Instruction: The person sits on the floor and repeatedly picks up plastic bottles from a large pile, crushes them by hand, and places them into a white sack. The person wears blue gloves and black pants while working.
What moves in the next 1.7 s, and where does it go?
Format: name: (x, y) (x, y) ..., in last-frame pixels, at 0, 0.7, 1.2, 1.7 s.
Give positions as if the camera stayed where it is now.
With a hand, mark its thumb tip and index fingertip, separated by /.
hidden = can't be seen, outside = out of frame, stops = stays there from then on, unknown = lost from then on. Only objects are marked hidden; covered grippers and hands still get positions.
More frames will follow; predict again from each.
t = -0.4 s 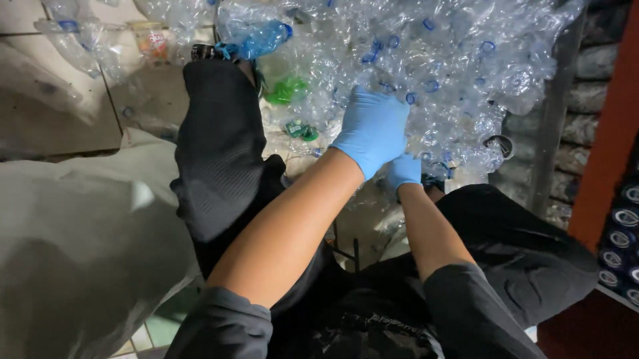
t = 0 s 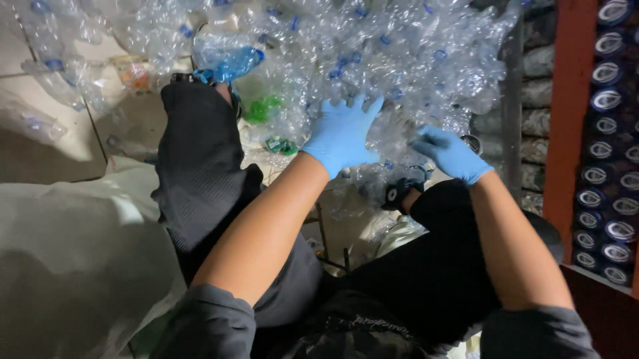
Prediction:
clear plastic bottle: (397, 140) (376, 128) (400, 154) (372, 129)
left hand: (381, 152)/(376, 100) (401, 87)/(374, 85) (426, 119)/(420, 88) (399, 113)/(386, 98)
right hand: (412, 144)/(409, 137) (388, 122)/(385, 136) (437, 177)/(357, 162) (350, 159)/(360, 137)

